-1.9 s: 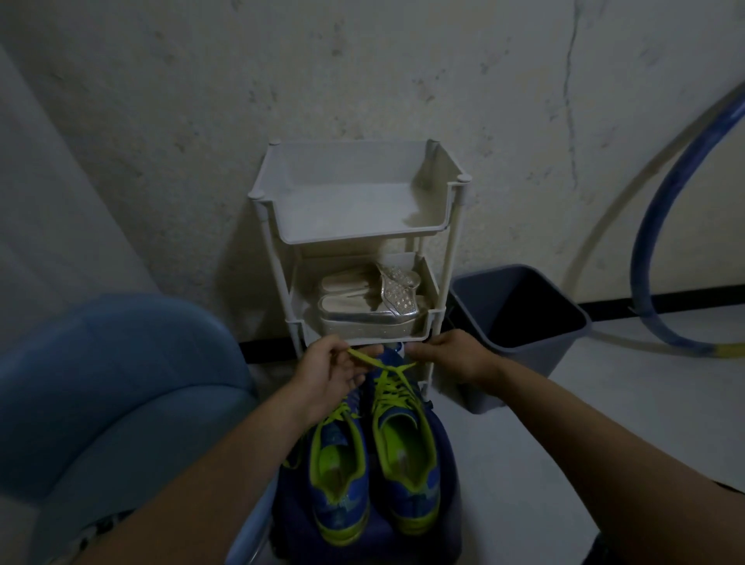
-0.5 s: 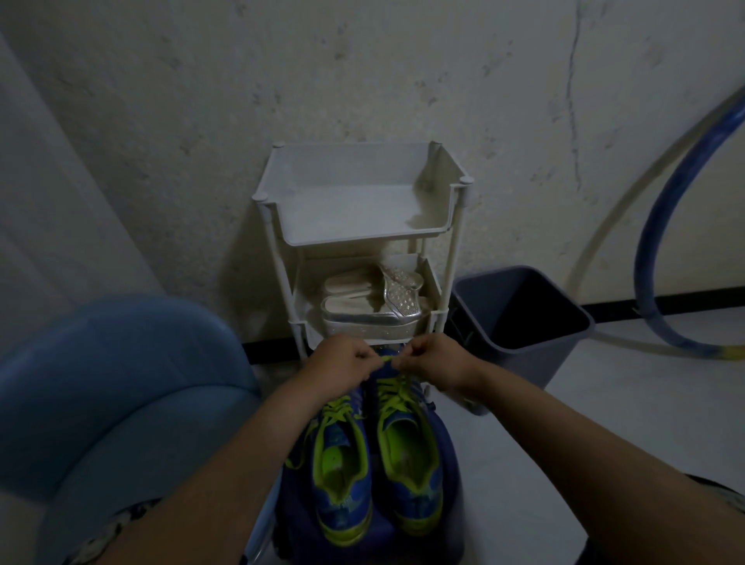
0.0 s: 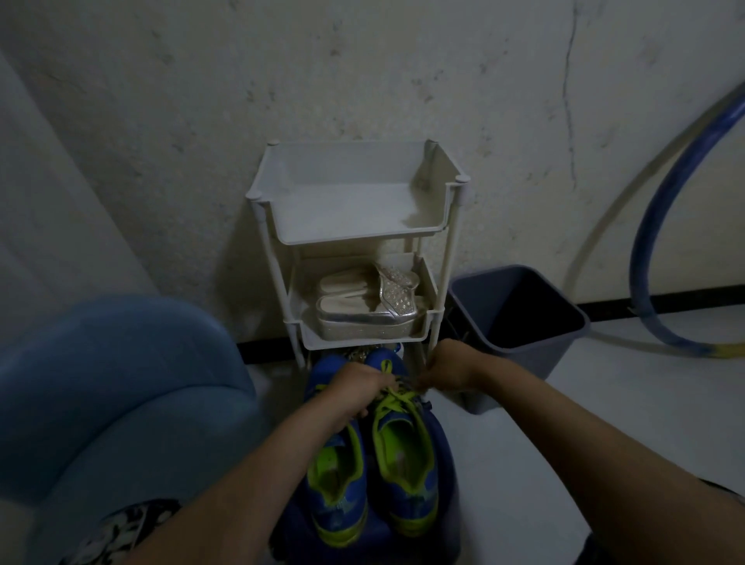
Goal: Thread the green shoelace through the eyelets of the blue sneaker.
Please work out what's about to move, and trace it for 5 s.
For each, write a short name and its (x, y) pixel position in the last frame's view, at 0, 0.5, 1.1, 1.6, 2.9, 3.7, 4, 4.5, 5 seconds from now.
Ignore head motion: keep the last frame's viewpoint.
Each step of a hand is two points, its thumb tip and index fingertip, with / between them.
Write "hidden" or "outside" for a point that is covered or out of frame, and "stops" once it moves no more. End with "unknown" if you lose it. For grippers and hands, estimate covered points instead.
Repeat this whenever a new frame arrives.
blue and green sneaker: (402, 447) (402, 447) (402, 447) (402, 447) (402, 445) (421, 458) stops
green shoelace: (327, 409) (327, 409) (327, 409) (327, 409) (327, 409) (327, 409) (314, 416) (307, 428) (312, 427)
left hand: (394, 378)/(393, 391) (408, 393)/(398, 399) (388, 383)/(389, 391) (391, 376)/(383, 389) (391, 428)/(381, 404) (315, 396)/(314, 377) (320, 446)/(313, 419) (317, 438)/(300, 450) (304, 427)/(318, 428)
right hand: (413, 384)/(424, 387) (409, 359)/(405, 355) (401, 386)/(407, 377) (393, 397)/(395, 388) (413, 433)/(400, 379) (375, 400)/(358, 382) (339, 437)/(349, 400) (334, 431)/(350, 407) (344, 418)/(341, 416)

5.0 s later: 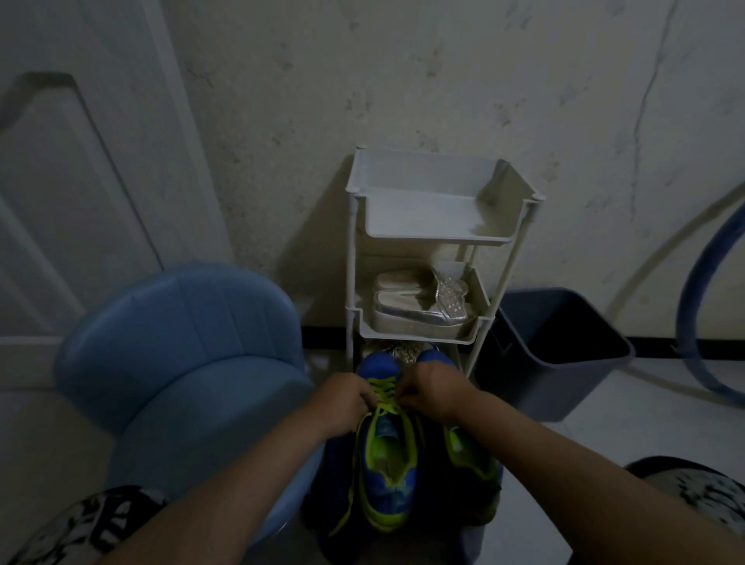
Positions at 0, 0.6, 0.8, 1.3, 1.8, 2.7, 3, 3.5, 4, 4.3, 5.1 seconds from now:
left hand: (362, 402)/(373, 406) (365, 400)/(362, 402) (363, 402)/(366, 405) (369, 406)/(371, 406) (377, 396)/(376, 402) (366, 392)/(364, 397) (360, 389)/(367, 396) (370, 394)/(373, 399) (369, 392)/(370, 394) (362, 387)/(365, 392) (370, 384)/(369, 392)
right hand: (400, 399)/(396, 398) (399, 395)/(407, 392) (404, 396)/(408, 392) (405, 394)/(403, 393) (396, 393)/(394, 390) (396, 384)/(401, 389) (397, 378)/(398, 382) (387, 390)/(393, 386) (395, 385)/(396, 384) (392, 387)/(397, 385) (387, 381)/(388, 377)

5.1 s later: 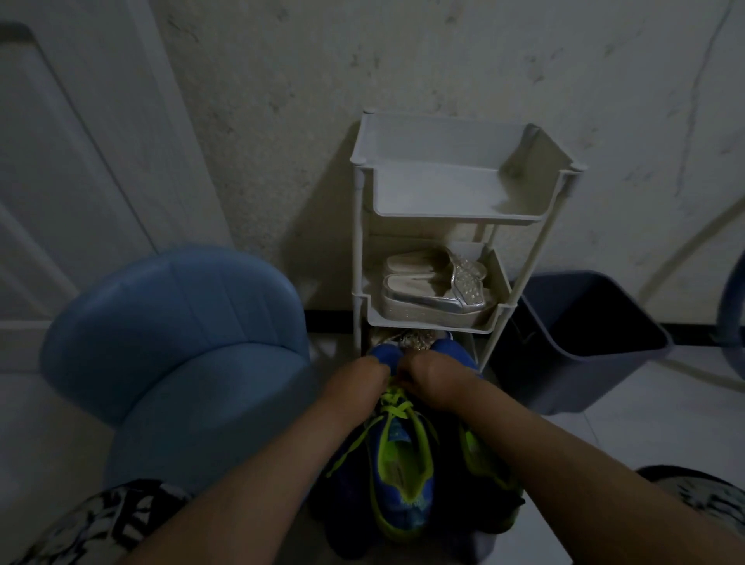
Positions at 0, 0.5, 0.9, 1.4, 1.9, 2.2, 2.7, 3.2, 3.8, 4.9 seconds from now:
left hand: (378, 378)/(377, 385) (366, 380)/(368, 385) (362, 378)/(364, 386) (375, 369)/(380, 372) (379, 369)/(378, 373) (363, 379)/(369, 376) (370, 378)/(371, 379) (372, 387)/(376, 383) (356, 383)/(362, 394) (367, 384)/(361, 383)

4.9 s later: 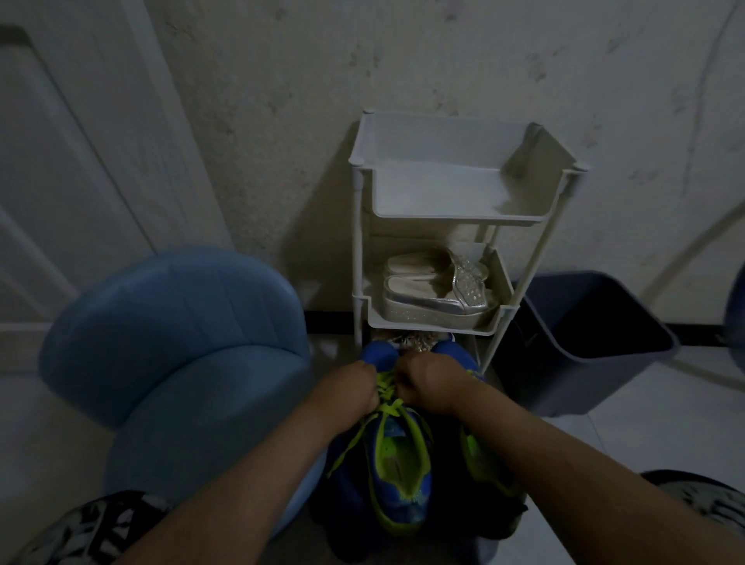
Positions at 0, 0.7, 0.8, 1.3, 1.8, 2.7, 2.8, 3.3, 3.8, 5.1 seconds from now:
blue and green sneaker: (396, 443) (392, 427) (393, 427) (391, 418) (391, 419) (392, 420) (392, 420) (394, 419) (389, 423) (398, 427)
green shoelace: (388, 398) (388, 384) (388, 384) (384, 375) (384, 377) (382, 375) (383, 373) (383, 370) (378, 374) (391, 372)
left hand: (368, 387)/(362, 386) (375, 383)/(380, 379) (377, 383)/(381, 385) (361, 374)/(359, 378) (373, 382)/(373, 388) (384, 402)/(371, 369) (373, 401)/(367, 374) (368, 396)/(367, 377) (370, 403)/(370, 379) (386, 383)/(377, 380)
right hand: (396, 383)/(402, 379) (401, 380)/(394, 376) (400, 380)/(394, 378) (403, 371)/(411, 371) (398, 378)/(395, 377) (397, 398)/(401, 350) (406, 396)/(407, 349) (411, 391)/(404, 370) (397, 392)/(410, 383) (395, 377)/(413, 374)

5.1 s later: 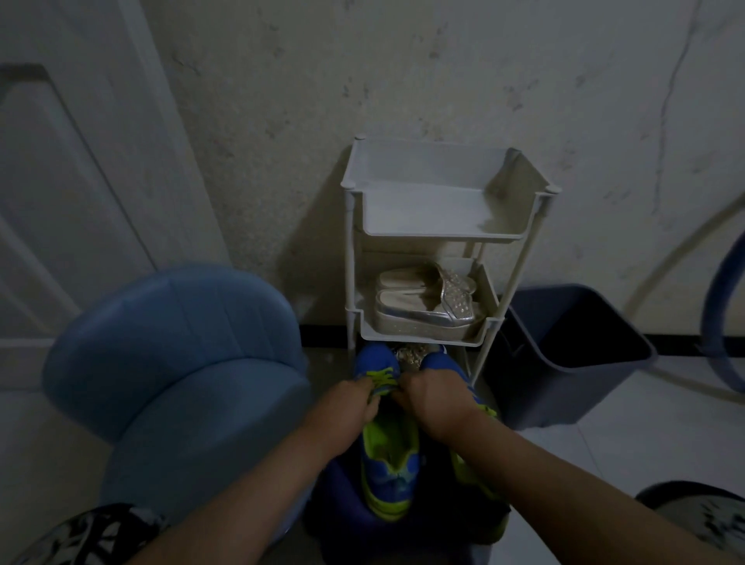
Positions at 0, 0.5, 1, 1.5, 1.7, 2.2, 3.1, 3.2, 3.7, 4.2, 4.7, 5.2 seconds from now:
green shoelace: (382, 382) (382, 390) (382, 390) (383, 372) (386, 373) (391, 365) (384, 375) (382, 374) (382, 386) (380, 391) (383, 390) (383, 386)
left hand: (377, 392)/(369, 391) (365, 412)/(351, 424) (349, 373)/(331, 393) (363, 327)/(386, 315) (378, 321)/(395, 310) (397, 342)/(398, 297) (400, 357)/(394, 323) (400, 348)/(401, 312) (348, 330)/(365, 353) (360, 388)/(344, 399) (363, 385)/(354, 393) (369, 350)/(366, 370)
right hand: (386, 386)/(403, 384) (420, 396)/(414, 395) (432, 376)/(415, 379) (408, 342)/(382, 328) (398, 327)/(389, 323) (396, 317)/(384, 317) (389, 333)/(393, 351) (392, 332)/(391, 349) (425, 362)/(431, 372) (404, 383)/(402, 381) (424, 390)/(430, 384) (398, 360)/(397, 360)

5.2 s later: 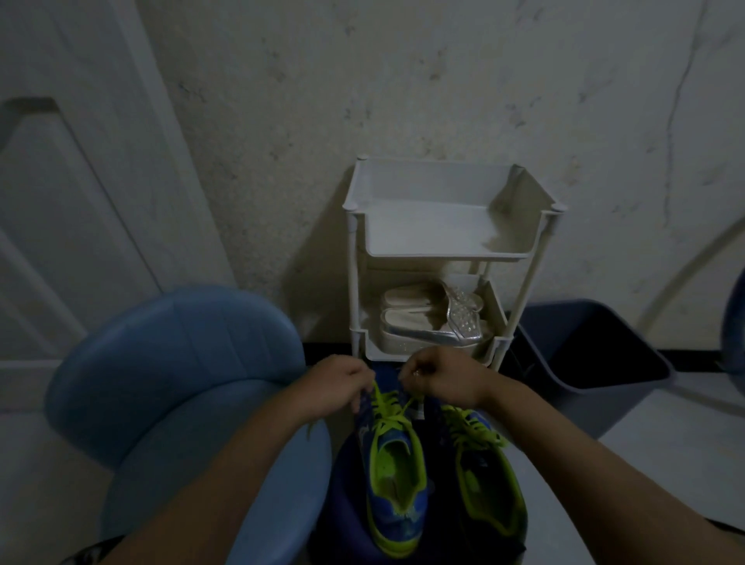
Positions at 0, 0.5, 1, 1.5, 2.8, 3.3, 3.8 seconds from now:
left hand: (373, 374)/(371, 395) (403, 396)/(382, 412) (405, 385)/(406, 405) (412, 394)/(412, 410) (379, 388)/(374, 400) (359, 394)/(365, 407) (364, 398)/(371, 416)
right hand: (403, 384)/(402, 384) (397, 375)/(399, 381) (423, 389)/(428, 402) (418, 415)/(418, 407) (393, 404)/(397, 402) (412, 425)/(411, 422) (418, 425)/(415, 423)

